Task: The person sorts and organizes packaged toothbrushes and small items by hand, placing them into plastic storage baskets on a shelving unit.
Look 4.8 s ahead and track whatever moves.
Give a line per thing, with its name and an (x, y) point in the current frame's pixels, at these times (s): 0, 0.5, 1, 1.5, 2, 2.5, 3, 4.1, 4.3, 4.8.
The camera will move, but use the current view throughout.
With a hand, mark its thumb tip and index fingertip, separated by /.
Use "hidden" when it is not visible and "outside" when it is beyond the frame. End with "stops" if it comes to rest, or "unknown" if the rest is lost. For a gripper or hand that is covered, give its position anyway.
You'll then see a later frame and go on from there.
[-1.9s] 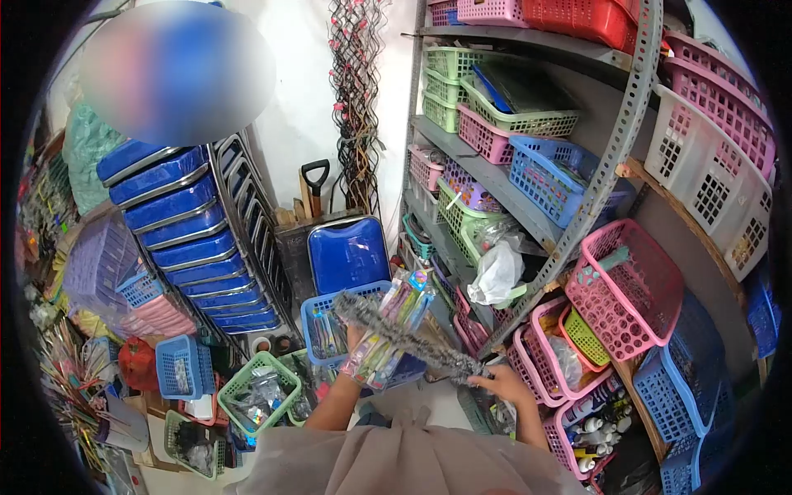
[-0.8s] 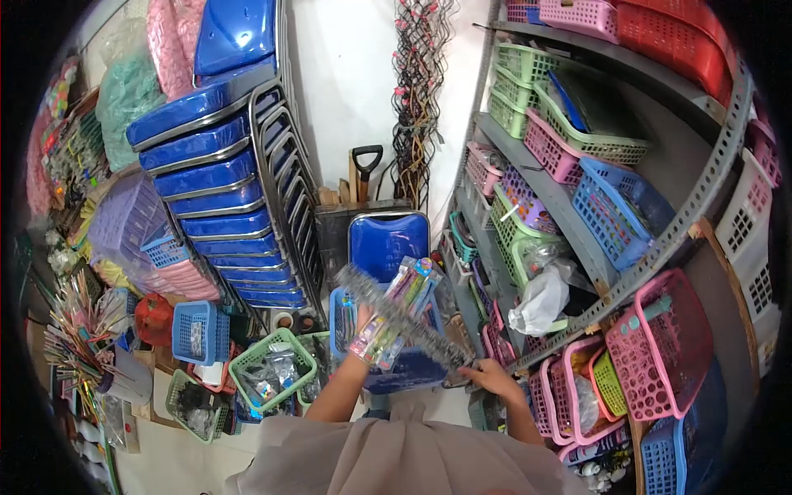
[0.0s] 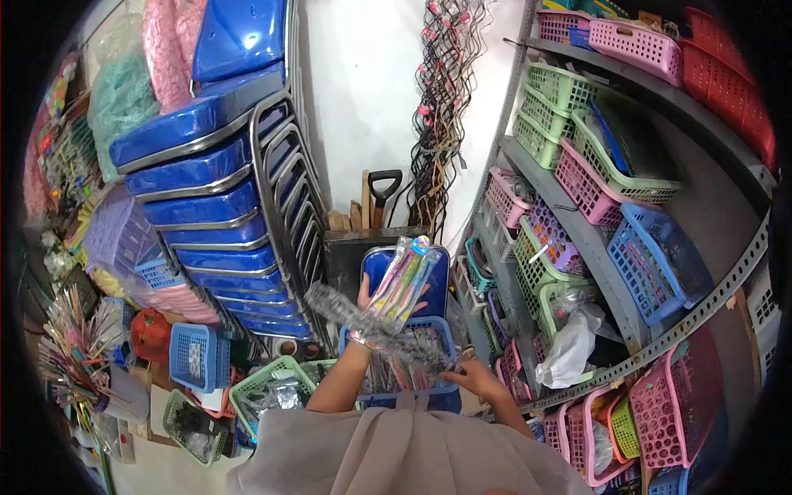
grey fluffy duster: (381, 332) (391, 304) (415, 348) hidden hidden hidden hidden hidden hidden (398, 355)
bunch of packaged toothbrushes: (397, 291) (389, 284) (357, 306) (428, 317) (604, 222) (683, 203) (658, 249) hidden hidden hidden
left hand: (365, 273)/(412, 270) (358, 269)/(398, 262) (341, 295)/(368, 286) (417, 312)/(434, 311) (538, 267)/(548, 255) (635, 250)/(647, 230) (642, 257)/(651, 233) (521, 244)/(526, 229) (476, 270)/(483, 258) (397, 355)/(396, 352)
right hand: (441, 376)/(451, 371) (444, 354)/(454, 364) (436, 373)/(450, 374) (434, 330)/(425, 332) (597, 253)/(606, 242) (688, 232)/(694, 224) (661, 269)/(666, 273) (596, 187)/(605, 194) (495, 241)/(510, 246) (425, 369)/(434, 372)

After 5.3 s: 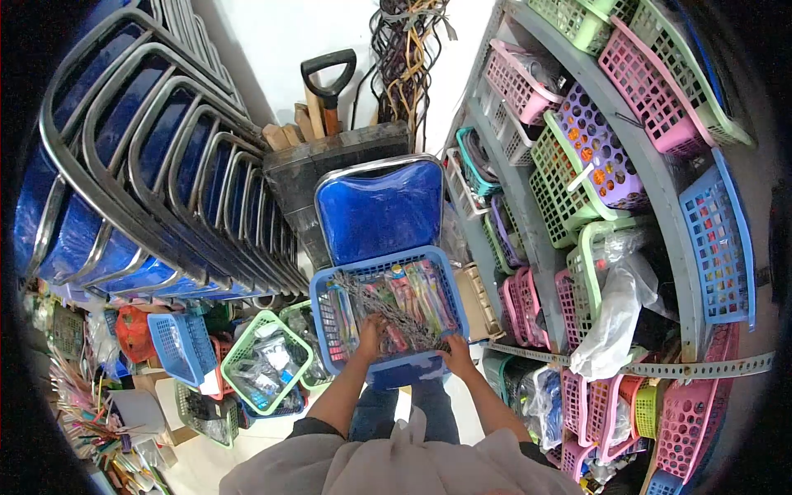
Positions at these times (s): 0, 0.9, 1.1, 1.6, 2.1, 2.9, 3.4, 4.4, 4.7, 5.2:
grey fluffy duster: (395, 318) (455, 274) (461, 262) (474, 206) (469, 228) (558, 291) (554, 431) (578, 476) (570, 474) (604, 461)
bunch of toothbrush packs with red and green tops: hidden (430, 298) (421, 301) (362, 282) (380, 293) (486, 338) (565, 405) (571, 480) (567, 481) (563, 480)
left hand: (380, 315)/(381, 313) (433, 313)/(416, 308) (415, 319)/(402, 320) (376, 322)/(361, 286) (388, 355)/(371, 294) (468, 387)/(474, 326) (517, 425)/(531, 419) (539, 493)/(566, 475) (541, 483)/(569, 479) (545, 481)/(569, 473)
right hand: (436, 351)/(443, 339) (458, 340)/(466, 333) (467, 351)/(476, 341) (507, 335)/(511, 322) (543, 352)/(563, 331) (568, 413)/(583, 403) (572, 493)/(586, 481) outside outside outside

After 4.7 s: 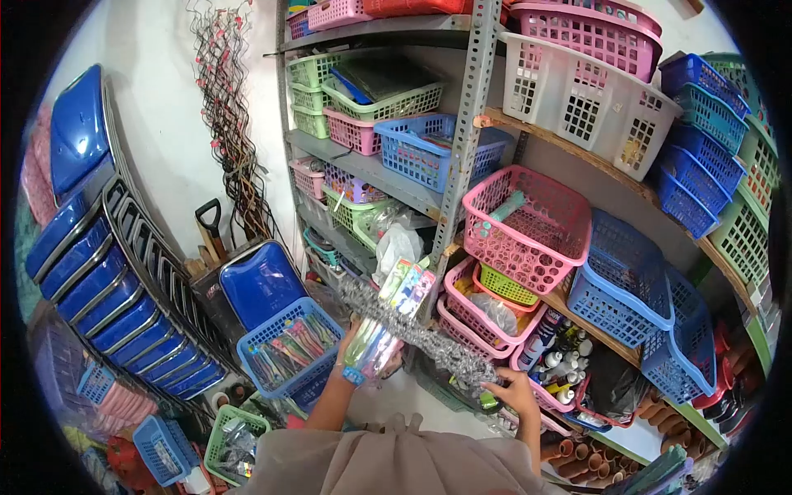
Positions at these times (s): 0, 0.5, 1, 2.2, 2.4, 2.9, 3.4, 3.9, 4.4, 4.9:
grey fluffy duster: (420, 335) (434, 308) (401, 326) (339, 351) (338, 306) (322, 232) (295, 264) (286, 248) (299, 244) (280, 271)
bunch of toothbrush packs with red and green tops: (387, 321) (384, 322) (376, 313) (331, 297) (307, 298) (281, 267) (281, 267) (267, 258) (270, 251) (269, 250)
left hand: (355, 322)/(389, 320) (357, 320)/(386, 316) (344, 315)/(373, 309) (303, 305)/(335, 290) (285, 306)/(307, 291) (283, 273)/(280, 261) (276, 277)/(278, 260) (241, 258)/(267, 253) (243, 252)/(269, 240) (242, 253)/(269, 238)
right hand: (485, 383)/(497, 380) (483, 375)/(491, 371) (463, 379)/(473, 377) (416, 372)/(426, 364) (401, 346)/(412, 343) (368, 283)/(375, 285) (352, 283)/(364, 275) (341, 270)/(353, 266) (347, 273)/(356, 271) (340, 278)/(345, 276)

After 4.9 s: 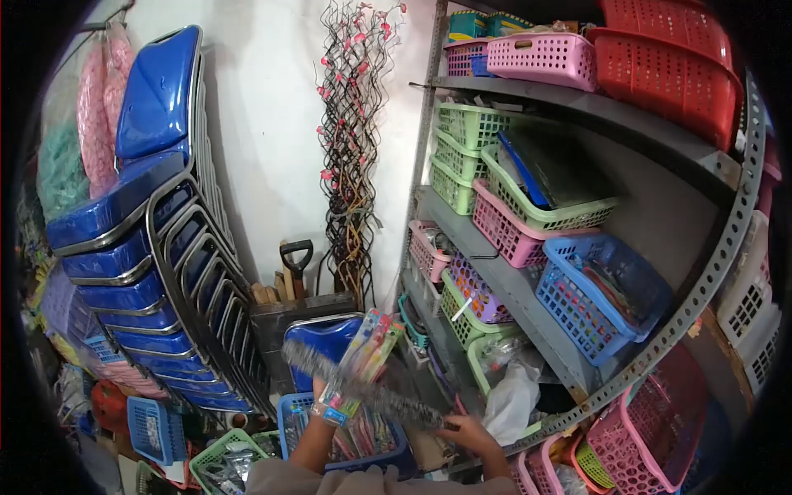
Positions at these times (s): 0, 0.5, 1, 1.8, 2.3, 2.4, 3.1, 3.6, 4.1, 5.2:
grey fluffy duster: (364, 390) (359, 362) (336, 381) (329, 393) (379, 383) (364, 418) hidden hidden hidden hidden
bunch of toothbrush packs with red and green tops: (359, 365) (339, 371) (348, 355) (364, 356) (304, 374) (295, 378) (396, 381) (579, 216) (583, 255) hidden
left hand: (320, 355)/(363, 347) (298, 369)/(336, 363) (307, 349)/(348, 346) (324, 350)/(369, 344) (282, 374)/(306, 362) (273, 376)/(295, 363) (381, 378)/(393, 372) (516, 326)/(530, 299) (569, 294)/(580, 270) (431, 349)/(437, 330)
right hand: (437, 431)/(441, 424) (416, 418)/(422, 415) (414, 414)/(416, 408) (395, 443)/(402, 437) (405, 433)/(412, 441) (395, 445)/(409, 448) (400, 395)/(400, 390) (597, 269)/(615, 254) (594, 284)/(598, 273) (455, 315)/(464, 318)

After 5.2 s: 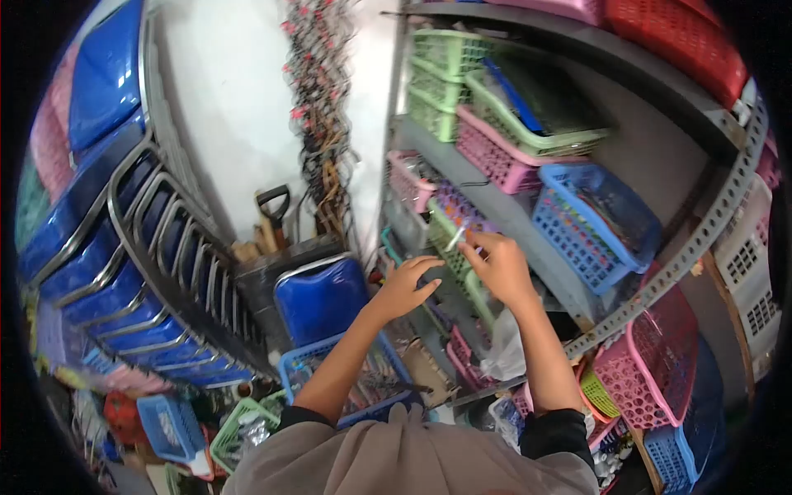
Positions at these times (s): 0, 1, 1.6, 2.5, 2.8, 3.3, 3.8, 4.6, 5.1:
grey fluffy duster: hidden (353, 373) (391, 360) (387, 341) (383, 319) (377, 295) (379, 279) (364, 302) (358, 327)
bunch of multicolored toothbrush packs: hidden hidden hidden (363, 364) (344, 337) (346, 317) (340, 317) (329, 317) (332, 320)
left hand: (437, 285)/(440, 264) (358, 397)/(355, 394) (380, 385)/(380, 387) (364, 375)/(352, 372) (346, 366)/(340, 351) (346, 354)/(343, 321) (330, 361)/(339, 322) (322, 369)/(328, 325) (318, 368)/(327, 330)
right hand: (464, 248)/(472, 250) (399, 387)/(401, 380) (416, 403)/(423, 395) (401, 399)/(409, 394) (400, 382)/(410, 371) (423, 355)/(432, 348) (441, 338)/(454, 325) (435, 352)/(448, 339) (439, 359)/(451, 347)

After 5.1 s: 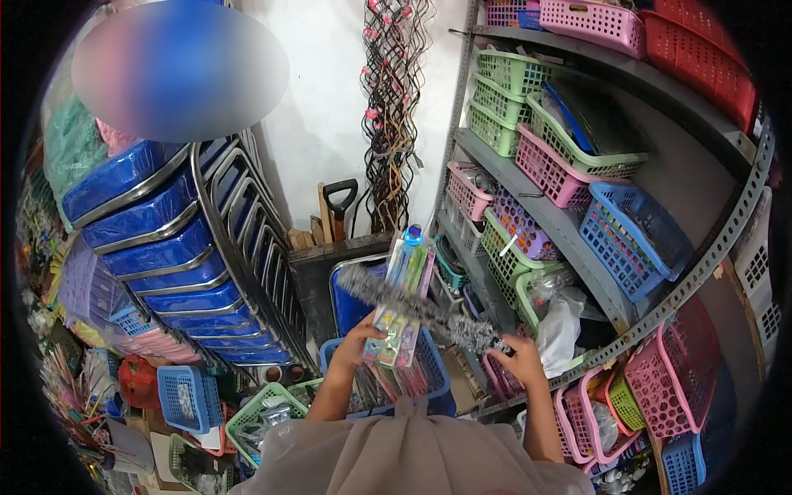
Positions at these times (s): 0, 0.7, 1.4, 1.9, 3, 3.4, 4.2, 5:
grey fluffy duster: (421, 311) (433, 302) (401, 336) (409, 329) (453, 294) (449, 295) (437, 288) (404, 331)
bunch of multicolored toothbrush packs: (401, 298) (397, 300) (392, 296) (395, 295) (402, 298) (395, 301) (385, 322) (377, 316)
left hand: (381, 343)/(394, 308) (353, 308)/(389, 298) (344, 296)/(388, 287) (354, 291)/(398, 283) (392, 304)/(406, 304) (394, 308)/(395, 303) (362, 316)/(388, 312) (333, 297)/(380, 284)
right hand: (492, 346)/(503, 337) (488, 362)/(499, 354) (474, 372)/(485, 364) (470, 373)/(483, 365) (485, 366)/(489, 363) (485, 363)/(491, 359) (485, 349)/(496, 341) (473, 369)/(483, 364)

